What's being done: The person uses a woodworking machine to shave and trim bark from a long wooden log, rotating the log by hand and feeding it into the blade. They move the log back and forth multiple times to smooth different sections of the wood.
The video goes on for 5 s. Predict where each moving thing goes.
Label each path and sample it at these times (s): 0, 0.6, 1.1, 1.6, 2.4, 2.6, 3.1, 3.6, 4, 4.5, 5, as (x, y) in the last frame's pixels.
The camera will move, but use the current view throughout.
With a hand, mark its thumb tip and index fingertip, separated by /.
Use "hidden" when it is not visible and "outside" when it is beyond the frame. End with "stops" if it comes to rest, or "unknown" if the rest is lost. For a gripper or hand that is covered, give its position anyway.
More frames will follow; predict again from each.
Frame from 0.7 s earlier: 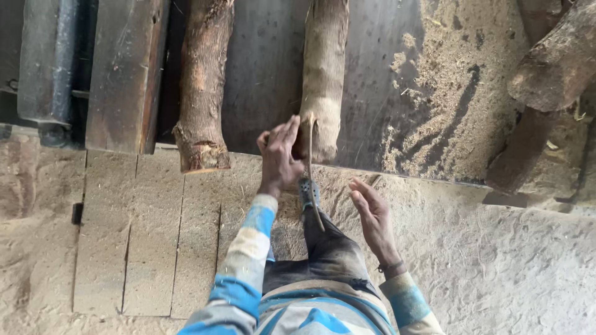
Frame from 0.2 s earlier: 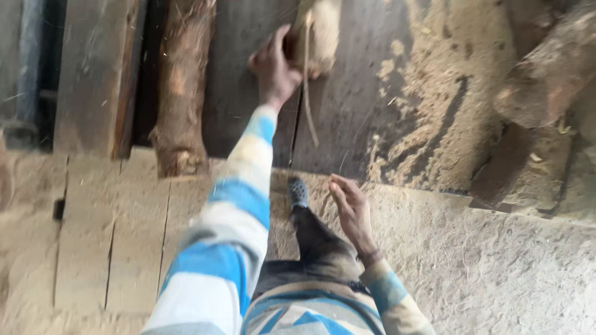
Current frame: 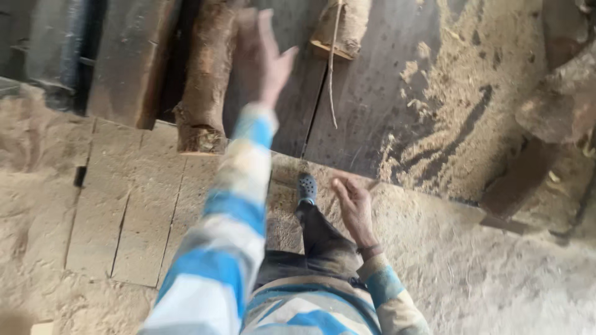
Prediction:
reddish-brown knotted log: (207, 74) (266, 128) (309, 248) (319, 218) (339, 74) (348, 70) (291, 195) (302, 139) (306, 84) (310, 190) (331, 144)
left hand: (294, 50)/(266, 13) (283, 225)/(240, 195) outside (304, 327)/(283, 286) (332, 201)/(314, 158) (339, 170)/(317, 127) (284, 328)/(245, 282) (302, 214)/(266, 184) (314, 119)/(283, 73) (325, 255)/(286, 223) (350, 195)/(310, 149)
right hand: (335, 185)/(333, 176) (301, 243)/(297, 221) outside (316, 310)/(338, 278) (316, 135)/(343, 108) (323, 107)/(351, 78) (251, 265)/(289, 231) (291, 183)/(312, 154) (316, 232)/(329, 213) (306, 279)/(321, 263) (344, 198)/(351, 206)

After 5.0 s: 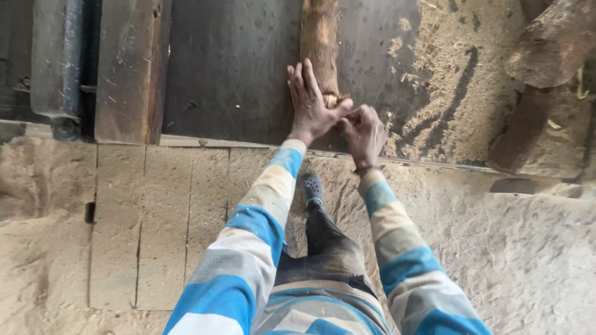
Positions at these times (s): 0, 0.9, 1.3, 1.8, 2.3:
reddish-brown knotted log: (320, 42) outside hidden hidden hidden
dark crooked log: (526, 121) (526, 121) (510, 138) (496, 93) (399, 146)
thick rough-barked log: (554, 42) (554, 42) (556, 69) hidden hidden
left hand: (349, 101)/(303, 59) (399, 113)/(389, 89) (550, 80)/(512, 80) (555, 131)/(524, 87) (394, 199)/(422, 207)
right hand: (345, 116)/(353, 121) (421, 82)/(423, 83) (480, 169)/(529, 158) (481, 174)/(458, 171) (447, 232)/(396, 221)

